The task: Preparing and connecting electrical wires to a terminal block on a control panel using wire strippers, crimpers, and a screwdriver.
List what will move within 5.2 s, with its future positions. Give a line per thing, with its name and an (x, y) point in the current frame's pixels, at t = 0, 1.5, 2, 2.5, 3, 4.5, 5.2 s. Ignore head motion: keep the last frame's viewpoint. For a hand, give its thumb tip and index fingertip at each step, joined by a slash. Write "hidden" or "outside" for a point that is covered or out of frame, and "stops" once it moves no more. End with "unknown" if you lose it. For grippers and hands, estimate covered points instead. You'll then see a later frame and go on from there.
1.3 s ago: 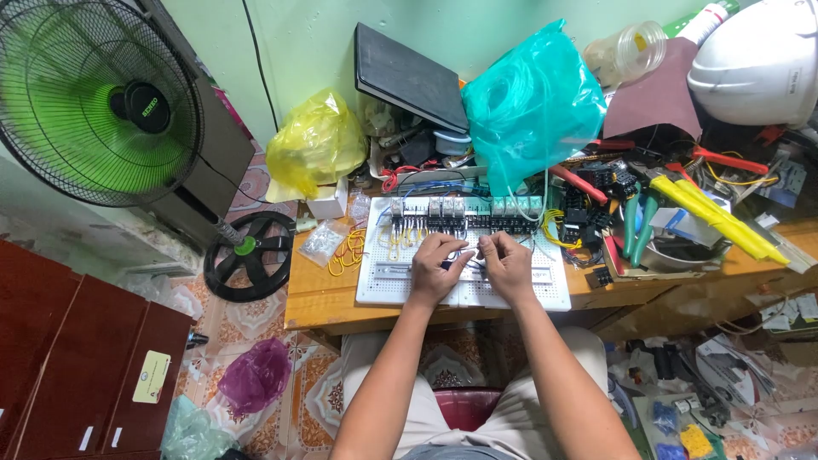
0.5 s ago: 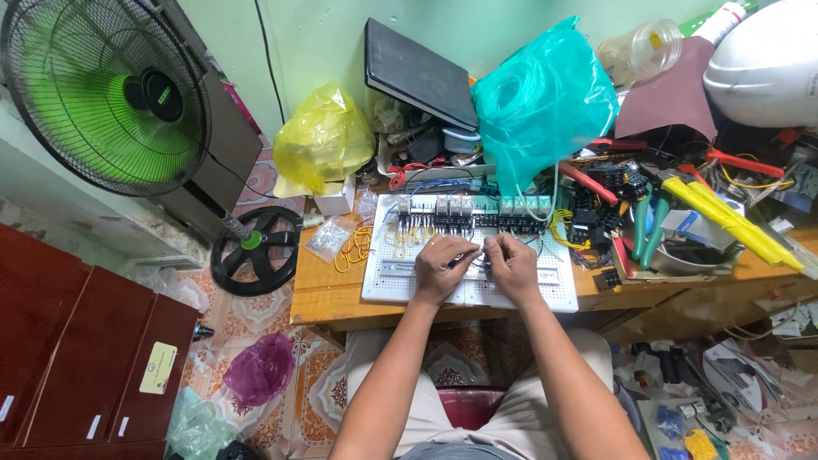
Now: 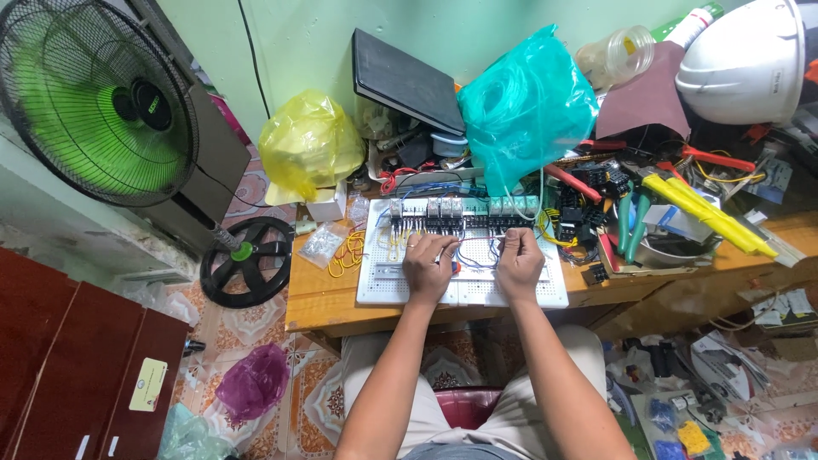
orange and blue screwdriver: (455, 268) (455, 268) (431, 269) (518, 198) (478, 182) (468, 180) (595, 124)
thin dark wire: (476, 262) (478, 262) (479, 265) (479, 267) (493, 265) stops
left hand: (460, 239)/(458, 241) (471, 228)/(469, 231) (399, 250)/(398, 245) (462, 235)/(463, 238) (471, 240)/(469, 244) stops
right hand: (517, 228)/(505, 244) (491, 236)/(491, 234) (447, 279)/(446, 262) (533, 193)/(534, 176) (481, 193)/(481, 185) (469, 199)/(467, 183) (568, 119)/(617, 110)

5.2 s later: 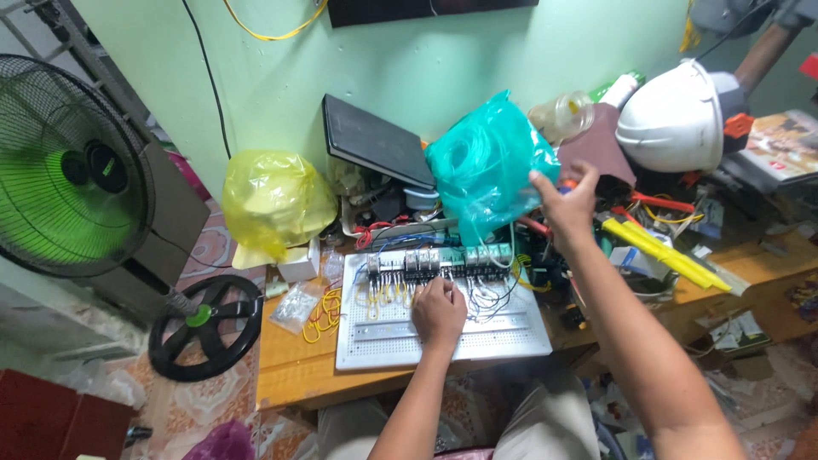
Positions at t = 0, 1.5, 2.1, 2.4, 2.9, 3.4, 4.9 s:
orange and blue screwdriver: (566, 184) (551, 80) (561, 167) (611, 140) (529, 99) (483, 75) (463, 250)
teal plastic bag of tubing: (491, 164) (490, 111) (490, 144) (490, 144) (483, 143) (467, 97) (479, 137)
right hand: (532, 174)/(573, 165) (513, 91)/(548, 61) (530, 172)/(548, 142) (591, 129)/(591, 123) (489, 166)/(519, 158) (485, 73)/(489, 77) (455, 241)/(461, 231)

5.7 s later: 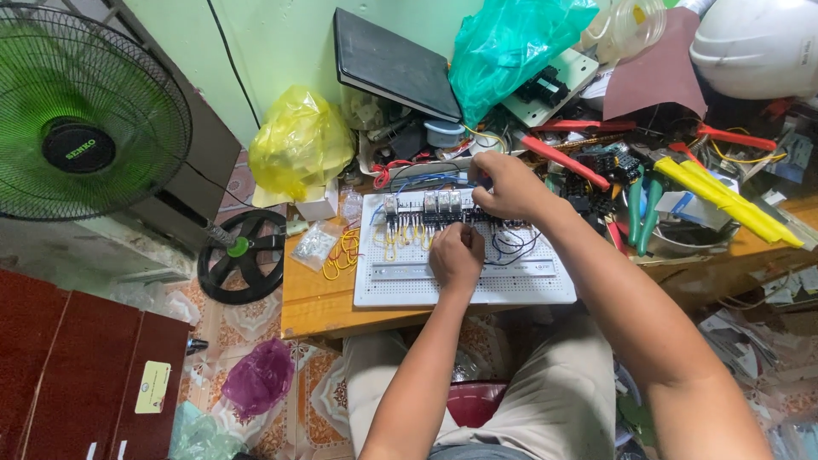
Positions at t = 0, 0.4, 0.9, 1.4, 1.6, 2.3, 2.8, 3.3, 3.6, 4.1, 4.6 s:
orange and blue screwdriver: (482, 183) (478, 186) (482, 183) (482, 188) (479, 185) (476, 200) (476, 194) (477, 191) (477, 189) (481, 188) (474, 189)

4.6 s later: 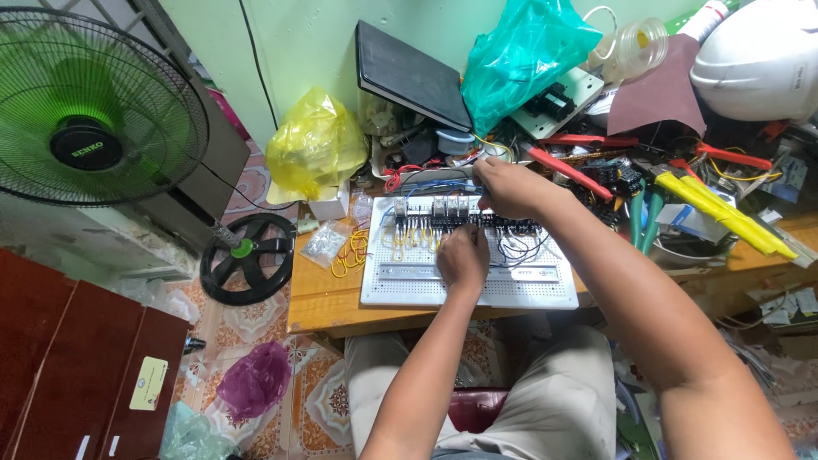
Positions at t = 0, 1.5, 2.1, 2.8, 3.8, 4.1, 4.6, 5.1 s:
orange and blue screwdriver: (482, 189) (484, 191) (515, 205) (562, 225) (586, 291) (576, 298) (598, 306) (516, 278)
white control panel with relays: (468, 252) (468, 252) (468, 252) (468, 252) (465, 265) (456, 267) stops
thin dark wire: (501, 262) (502, 265) (499, 263) (468, 272) stops
left hand: (479, 233)/(479, 237) (481, 232)/(481, 239) (480, 236)/(482, 243) (455, 259)/(446, 249) (408, 330)/(374, 301) (396, 332)/(365, 307) (375, 340)/(359, 321) (462, 280)/(465, 265)
right hand: (480, 204)/(482, 185) (480, 203)/(484, 181) (474, 190)/(479, 182) (550, 231)/(557, 219) (563, 293)/(578, 297) (554, 297)/(569, 307) (574, 300)/(580, 289) (492, 284)/(504, 275)

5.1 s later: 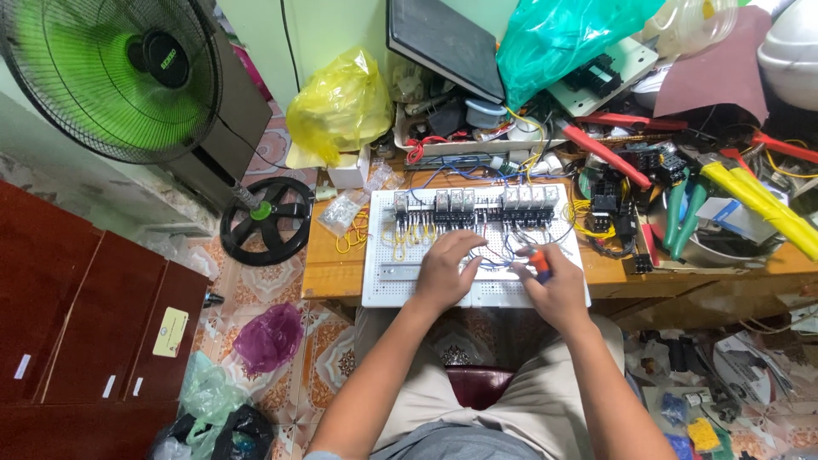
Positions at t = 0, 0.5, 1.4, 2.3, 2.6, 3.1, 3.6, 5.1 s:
orange and blue screwdriver: (538, 261) (543, 248) (547, 233) (551, 238) (551, 210) (508, 186) (497, 182) hidden
thin dark wire: (495, 257) (512, 252) (521, 254) (520, 259) (518, 261) (521, 260) stops
left hand: (482, 258)/(486, 243) (500, 237)/(500, 237) (507, 244)/(503, 243) (497, 232)/(495, 236) (497, 234)/(494, 242) (499, 235)/(498, 241) (501, 231)/(498, 240) (502, 226)/(497, 236)
right hand: (513, 265)/(525, 257) (520, 257)/(532, 253) (523, 239)/(530, 236) (542, 248)/(549, 226) (550, 217)/(563, 200) (502, 190)/(502, 174) (497, 185)/(494, 175) (498, 194)/(493, 165)

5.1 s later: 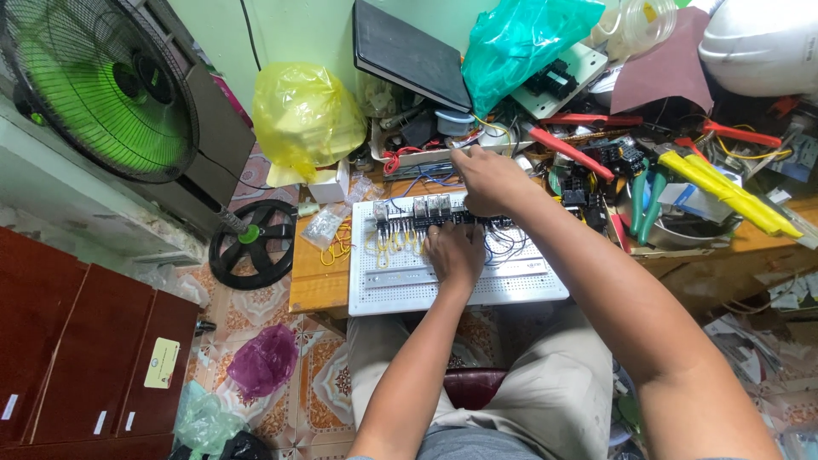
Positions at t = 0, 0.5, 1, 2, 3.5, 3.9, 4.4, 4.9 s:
right hand: (467, 195)/(460, 169) (453, 186)/(462, 180) (463, 185)/(457, 172) (455, 183)/(460, 180) (456, 180)/(460, 179) (464, 197)/(460, 179) stops

